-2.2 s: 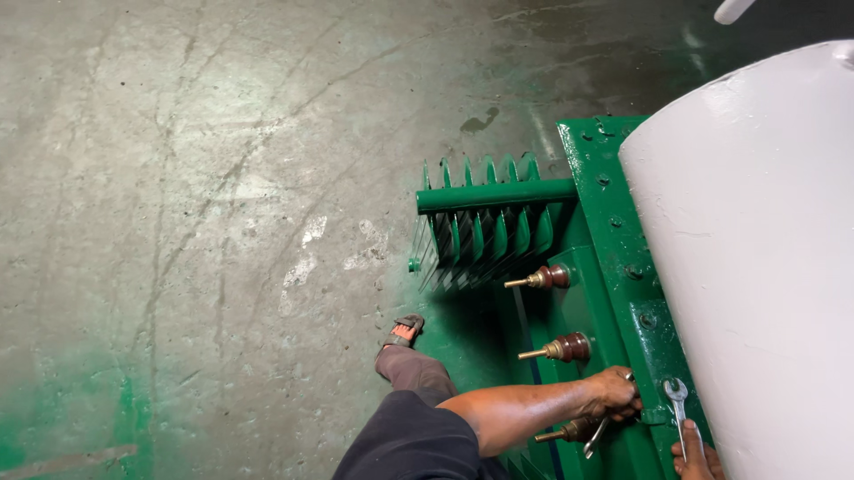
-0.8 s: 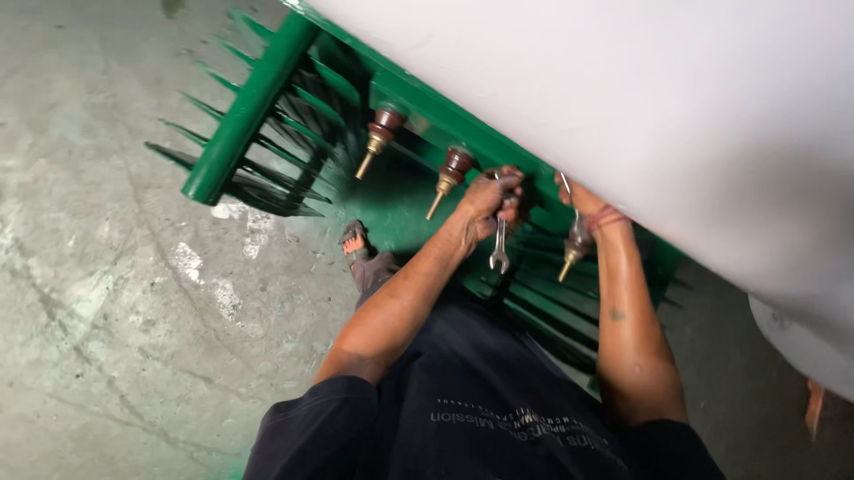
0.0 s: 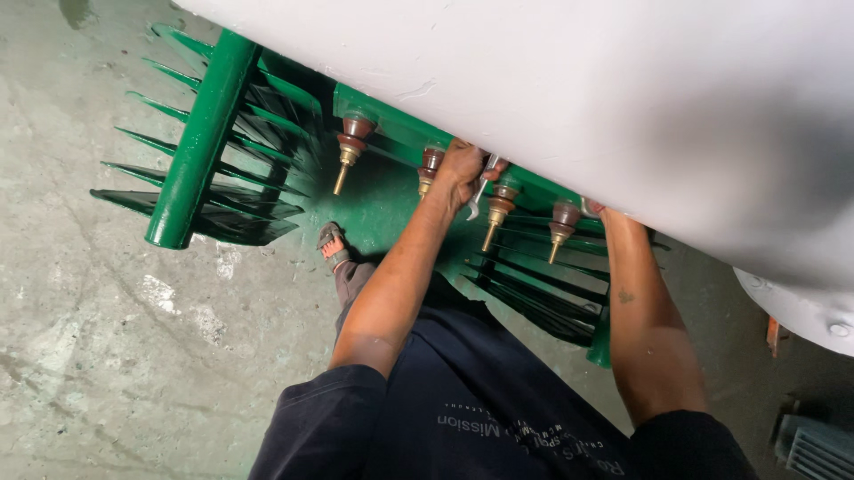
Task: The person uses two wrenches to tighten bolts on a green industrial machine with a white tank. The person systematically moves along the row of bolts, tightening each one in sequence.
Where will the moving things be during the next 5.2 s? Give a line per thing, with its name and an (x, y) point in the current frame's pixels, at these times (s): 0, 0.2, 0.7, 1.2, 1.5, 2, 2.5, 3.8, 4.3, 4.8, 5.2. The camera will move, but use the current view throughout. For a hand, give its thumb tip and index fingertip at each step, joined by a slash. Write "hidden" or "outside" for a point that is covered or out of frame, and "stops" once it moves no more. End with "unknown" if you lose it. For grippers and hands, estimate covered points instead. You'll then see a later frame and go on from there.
smaller steel open-end wrench: (486, 176) (491, 181) (438, 183) (447, 151) (487, 186) (505, 204) (488, 167) (475, 181) (491, 188) (500, 195) (524, 193)
larger steel open-end wrench: (586, 207) (530, 196) (559, 220) (512, 198) (484, 185) (517, 175) (526, 188) (466, 166) (559, 162) (560, 161) (569, 155)
left hand: (498, 139)/(504, 144) (493, 141)/(503, 140) (452, 145)/(463, 139) (462, 136)/(470, 137) (484, 143)/(491, 145) (518, 146)/(520, 146) (487, 144)/(494, 141) (471, 133)/(478, 126) (500, 151)/(507, 145) (510, 157)/(518, 158) (525, 163)/(521, 159)
right hand: (557, 147)/(545, 155) (528, 145)/(518, 152) (536, 140)/(528, 153) (538, 145)/(527, 156) (504, 143)/(493, 149) (532, 144)/(520, 159) (544, 139)/(531, 153) (556, 170)/(552, 177) (542, 143)/(549, 148) (539, 150)/(547, 157) (543, 139)/(544, 154)

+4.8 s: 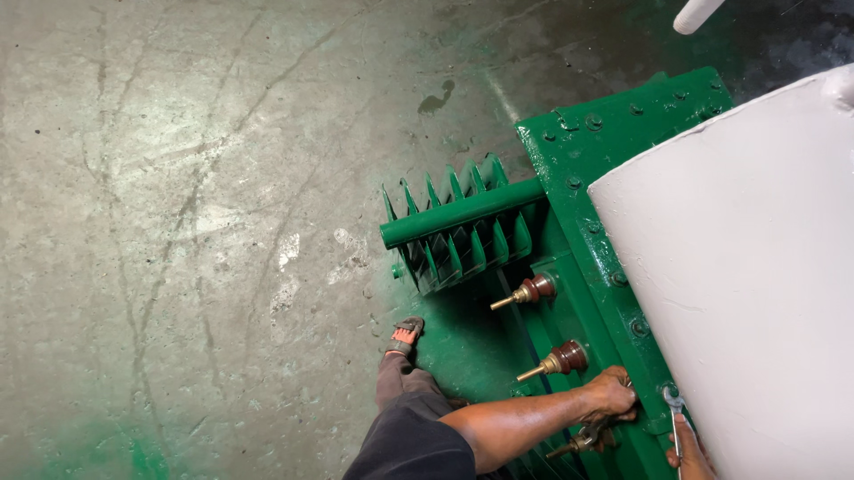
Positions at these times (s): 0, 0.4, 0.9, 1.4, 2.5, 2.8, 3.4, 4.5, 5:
smaller steel open-end wrench: (608, 416) (632, 433) (636, 433) (621, 408) (621, 400) (616, 389) (610, 373) (606, 356) (601, 359)
larger steel open-end wrench: (678, 437) (691, 440) (652, 435) (638, 445) (640, 427) (658, 425) (663, 392) (665, 378) (658, 380)
left hand: (640, 396)/(648, 403) (649, 412)/(651, 406) (653, 411)/(659, 408) (638, 370)/(637, 377) (639, 362)/(638, 371) (635, 360)/(634, 369) (631, 344)/(633, 355) (623, 328)/(625, 339) (622, 325)/(623, 338)
right hand: (668, 413)/(665, 424) (677, 408)/(666, 420) (675, 413)/(653, 422) (699, 447)/(678, 449) (675, 383)/(659, 390) (684, 380)/(670, 388) (664, 357)/(655, 381) (662, 343)/(656, 370) (656, 341)/(651, 368)

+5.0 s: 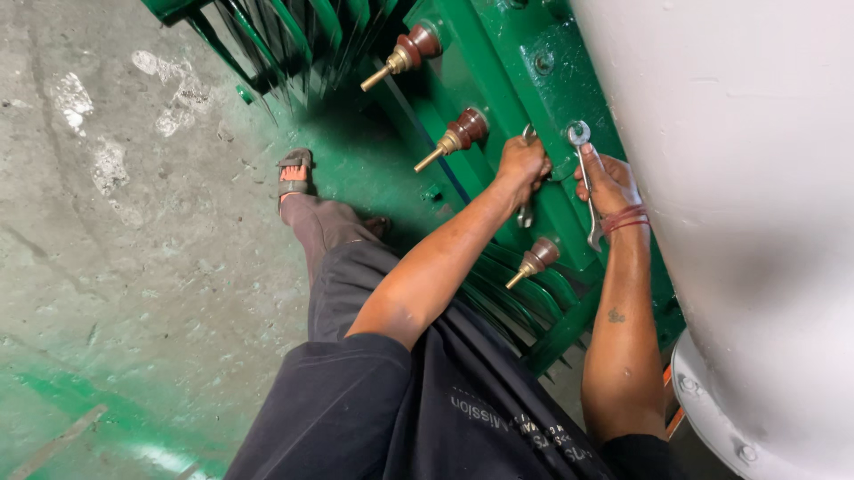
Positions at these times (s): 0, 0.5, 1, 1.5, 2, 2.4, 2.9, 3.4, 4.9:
smaller steel open-end wrench: (527, 177) (531, 168) (506, 132) (525, 185) (541, 229) (533, 227) (524, 197) hidden hidden
larger steel open-end wrench: (587, 185) (588, 176) (590, 194) (601, 269) (556, 291) (539, 304) (580, 247) (634, 212) hidden
left hand: (547, 132)/(549, 147) (547, 131)/(548, 150) (527, 121)/(518, 111) unknown
right hand: (586, 142)/(580, 174) (586, 142)/(580, 173) (591, 152)/(584, 184) (625, 240)/(600, 251) (580, 270)/(554, 279) (554, 279)/(532, 291) (569, 264)/(550, 277) (637, 184)/(620, 199) (614, 231)/(620, 226)

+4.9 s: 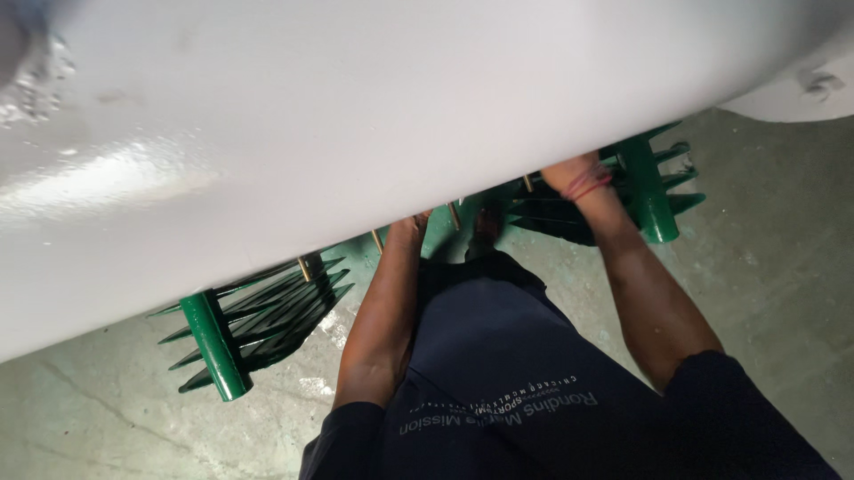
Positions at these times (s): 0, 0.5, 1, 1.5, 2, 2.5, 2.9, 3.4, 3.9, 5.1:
smaller steel open-end wrench: hidden hidden (452, 188) (442, 195) (433, 201) (445, 183) (455, 168) (491, 156) (477, 186) (517, 138)
larger steel open-end wrench: hidden (445, 220) (500, 193) (493, 189) (485, 184) (476, 178) (541, 159) (499, 148) (479, 159) (541, 84)
left hand: (426, 149)/(428, 145) (421, 152)/(422, 148) (425, 155)/(425, 152) (425, 162)/(431, 163) (424, 151)/(423, 150) (460, 145)/(454, 136) (446, 138)/(448, 136) (458, 129)/(458, 129) (454, 139)/(450, 136) (489, 106)/(492, 104)
right hand: (530, 125)/(534, 109) (447, 173)/(443, 186) (467, 166)/(474, 166) (496, 92)/(492, 102) (502, 92)/(498, 102) (463, 140)/(461, 151) (485, 106)/(496, 116) (467, 123)/(473, 141) (460, 131)/(464, 147) (512, 65)/(520, 90)

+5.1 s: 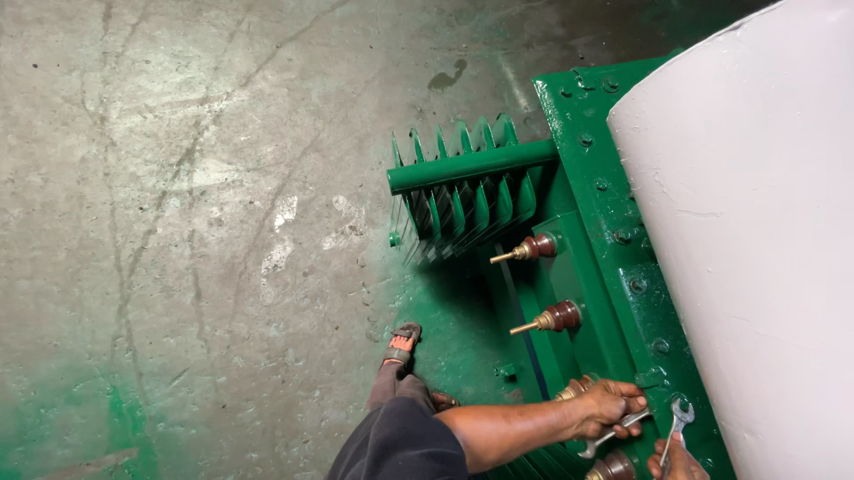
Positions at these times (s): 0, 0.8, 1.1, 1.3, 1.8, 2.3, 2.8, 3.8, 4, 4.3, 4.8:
smaller steel open-end wrench: (619, 428) (588, 386) (625, 415) (590, 369) (609, 396) (603, 390) (605, 406) (592, 365) (593, 373) (628, 423) (616, 389)
larger steel open-end wrench: (671, 447) (650, 426) (642, 427) outside (615, 388) (665, 442) (616, 390) (660, 413) (665, 415) (650, 413) (669, 422)
left hand: (644, 401)/(648, 405) (614, 362)/(622, 360) (649, 379)/(648, 375) (615, 361)/(623, 361) (633, 373)/(636, 370) (632, 372)/(630, 374) (630, 370)/(633, 364) (623, 356)/(632, 358) (619, 356)/(627, 358) (644, 377)/(654, 374) (636, 365)/(645, 369)
right hand: (685, 421)/(658, 426) (674, 398)/(652, 408) (671, 393)/(646, 398) (698, 425)/(669, 428) (648, 386)/(624, 384) (685, 412)/(681, 410) (648, 375)/(624, 380) (660, 384)/(648, 408) (666, 386)/(654, 414) (665, 386)/(640, 400) (674, 391)/(655, 413)

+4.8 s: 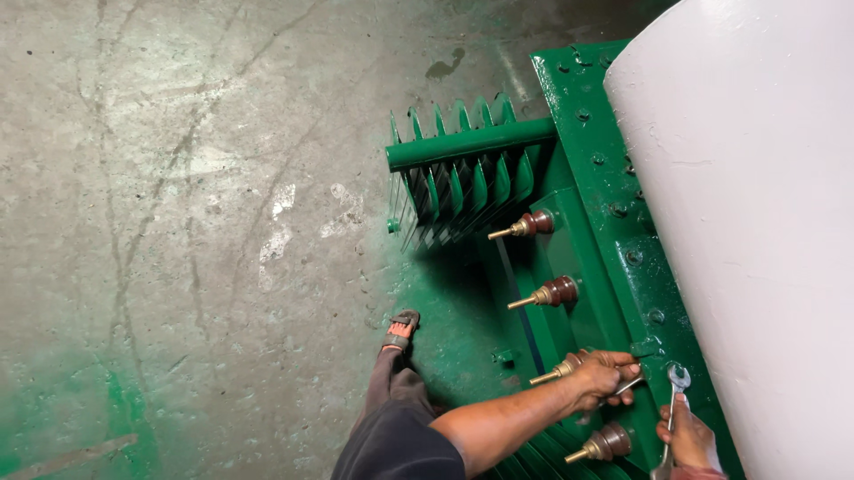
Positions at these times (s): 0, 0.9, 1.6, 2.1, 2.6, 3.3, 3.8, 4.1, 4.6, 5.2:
smaller steel open-end wrench: (617, 392) (588, 392) (573, 373) (563, 360) hidden hidden (600, 379) (601, 369) (635, 429) (614, 364)
larger steel open-end wrench: (671, 424) (594, 392) (581, 402) (643, 465) (593, 428) (594, 420) (600, 422) (671, 414) (666, 420) (699, 420)
left hand: (637, 367)/(646, 370) (616, 354)/(620, 354) (606, 358)/(615, 350) (593, 355)/(597, 358) (606, 358)/(612, 362) (605, 350)/(610, 352) (609, 360)/(617, 362) (632, 361)/(644, 356) (645, 380)/(654, 369) (635, 364)/(644, 369)
right hand: (676, 393)/(657, 415) (636, 359)/(624, 356) (613, 366)/(605, 369) (699, 407)/(685, 407) (648, 378)/(629, 378) (648, 366)/(621, 365) (646, 378)/(616, 381) (671, 382)/(659, 410) (672, 386)/(653, 411) (686, 392)/(686, 434)

